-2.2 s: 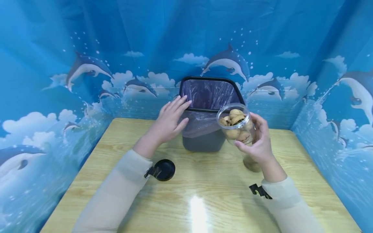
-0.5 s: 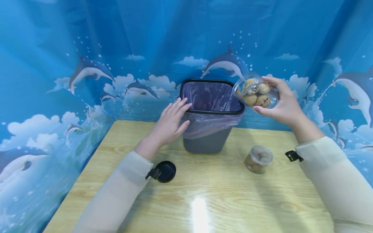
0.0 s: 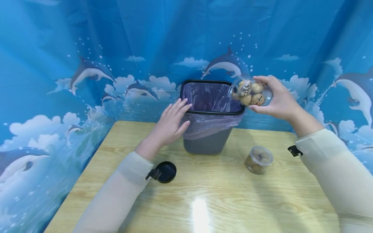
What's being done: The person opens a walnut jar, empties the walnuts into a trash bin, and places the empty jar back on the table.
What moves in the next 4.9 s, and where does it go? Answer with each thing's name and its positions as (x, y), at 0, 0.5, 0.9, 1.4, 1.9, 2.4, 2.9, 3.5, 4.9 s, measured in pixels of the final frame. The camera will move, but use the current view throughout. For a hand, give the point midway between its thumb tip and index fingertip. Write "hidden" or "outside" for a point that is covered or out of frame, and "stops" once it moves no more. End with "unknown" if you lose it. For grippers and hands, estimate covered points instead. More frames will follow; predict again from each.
clear plastic jar: (251, 93) (250, 92) (249, 92) (248, 93) (248, 94) (247, 93) (247, 93) (246, 92) (242, 94)
right hand: (252, 93) (250, 92) (248, 94) (248, 94) (248, 95) (247, 95) (248, 94) (247, 95) (243, 97)

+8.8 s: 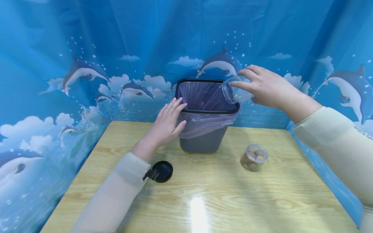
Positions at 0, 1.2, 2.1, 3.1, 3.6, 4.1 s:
clear plastic jar: (238, 90) (243, 90) (248, 96) (243, 115) (242, 125) (238, 137)
right hand: (241, 93) (244, 94) (248, 101) (248, 121) (248, 130) (243, 139)

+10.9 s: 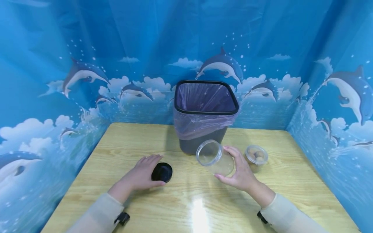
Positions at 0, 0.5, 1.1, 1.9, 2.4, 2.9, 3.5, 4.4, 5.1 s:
clear plastic jar: (216, 159) (216, 158) (216, 158) (216, 159) (216, 160) (214, 161) (212, 162) (210, 165) (209, 166)
black jar lid: (162, 173) (162, 173) (163, 173) (163, 172) (166, 169) (169, 167) (172, 163) (179, 161) (180, 162)
left hand: (163, 169) (161, 172) (162, 173) (163, 172) (166, 169) (168, 166) (172, 163) (180, 161) (181, 161)

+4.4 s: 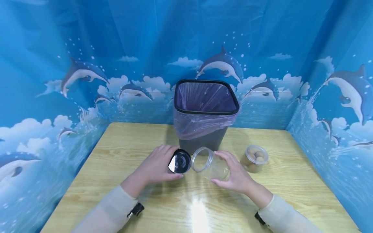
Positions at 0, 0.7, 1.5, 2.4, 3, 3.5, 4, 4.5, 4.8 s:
black jar lid: (180, 162) (180, 162) (183, 163) (189, 164) (191, 164) stops
left hand: (180, 161) (181, 161) (185, 163) (193, 164) (196, 163) (197, 164) (197, 164) (192, 157) (192, 160)
right hand: (213, 167) (212, 168) (209, 170) (207, 170) stops

